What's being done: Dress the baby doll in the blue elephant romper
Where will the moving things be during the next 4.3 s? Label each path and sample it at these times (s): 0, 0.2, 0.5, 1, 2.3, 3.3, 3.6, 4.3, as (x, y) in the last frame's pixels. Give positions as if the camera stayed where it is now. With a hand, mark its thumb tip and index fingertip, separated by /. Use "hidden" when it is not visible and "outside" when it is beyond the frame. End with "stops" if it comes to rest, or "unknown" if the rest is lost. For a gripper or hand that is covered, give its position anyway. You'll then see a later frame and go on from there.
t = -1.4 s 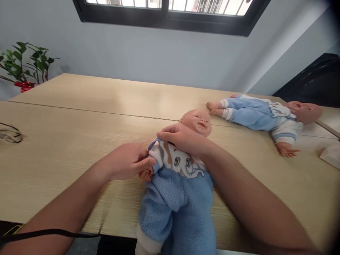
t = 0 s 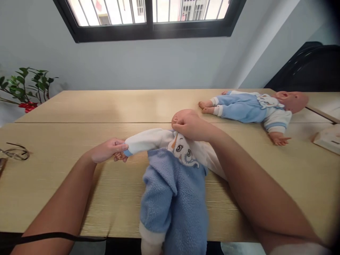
baby doll in white top: (180, 163) (175, 159) (172, 160) (183, 164) (175, 163) (183, 165) (183, 168) (181, 170)
blue elephant romper: (176, 188) (174, 184) (174, 183) (193, 189) (191, 186) (185, 189) (185, 191) (181, 193)
left hand: (130, 146)/(126, 157) (133, 145)/(130, 154) (136, 147)/(132, 154) (200, 166)/(203, 150) (196, 148)/(195, 145) (196, 151)/(199, 151) (199, 144)/(205, 145) (208, 169)/(207, 154)
right hand: (171, 125)/(178, 131) (181, 128)/(189, 136) (197, 169)/(199, 167) (209, 164)/(212, 163) (225, 172)/(216, 155) (234, 136)/(247, 114) (205, 159)/(196, 147) (221, 151)/(214, 158)

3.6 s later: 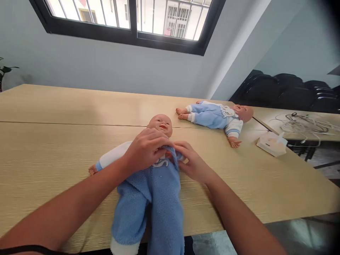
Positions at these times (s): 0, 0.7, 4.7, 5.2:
baby doll in white top: (155, 169) (152, 171) (163, 163) (164, 164)
blue elephant romper: (151, 190) (148, 192) (161, 173) (161, 178)
left hand: (167, 146)/(172, 146) (175, 168)/(175, 155) (132, 220)/(131, 213) (127, 252)/(131, 249)
right hand: (175, 160)/(166, 148) (184, 151)/(180, 158) outside outside

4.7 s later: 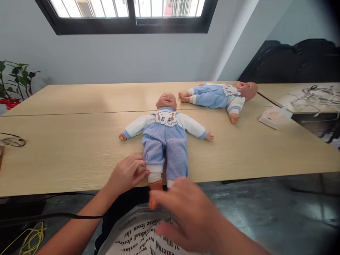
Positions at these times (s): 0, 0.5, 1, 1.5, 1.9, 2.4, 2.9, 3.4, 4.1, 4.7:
left hand: (146, 170)/(145, 166) (144, 184)/(147, 181) (140, 184)/(143, 184) (174, 220)/(180, 207) (145, 138)/(147, 132) (142, 129)/(142, 128) (145, 128)/(146, 128) (143, 129)/(143, 129) (131, 129)/(130, 118) (171, 168)/(180, 155)
right hand: (152, 216)/(150, 199) (154, 200)/(153, 190) (186, 191)/(182, 190) (193, 196)/(187, 194) (188, 138)/(185, 131) (189, 128)/(186, 129) (188, 128)/(186, 130) (188, 129)/(186, 132) (197, 131)/(201, 120) (191, 129)/(194, 122)

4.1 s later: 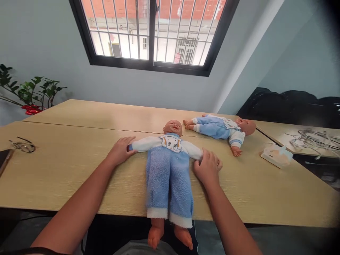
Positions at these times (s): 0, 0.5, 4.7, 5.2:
baby doll in white top: (170, 157) (171, 157) (89, 108) (89, 108)
baby doll in white top: (222, 128) (222, 128) (196, 134) (181, 149)
blue elephant romper: (215, 128) (215, 128) (193, 136) (181, 154)
left hand: (136, 149)/(137, 138) (173, 198)/(184, 184) (117, 133)/(117, 132) (122, 123)/(123, 118)
right hand: (199, 160)/(203, 150) (193, 157)/(196, 150) (195, 158)/(191, 151) (197, 184)/(190, 175)

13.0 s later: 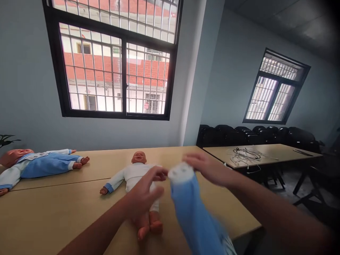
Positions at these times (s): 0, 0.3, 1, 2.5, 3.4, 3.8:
blue elephant romper: (195, 212) (159, 163) (138, 145) (149, 192) (158, 197) (146, 192)
left hand: (166, 186)/(169, 172) (153, 177)/(153, 175) (122, 149)/(123, 151) (128, 188)/(134, 181) (133, 173)/(136, 171) (134, 174)/(130, 170)
right hand: (181, 160)/(192, 172) (164, 130)/(170, 136) (168, 128)/(171, 130) (147, 161)/(145, 160) (165, 158)/(165, 156) (152, 168)/(152, 162)

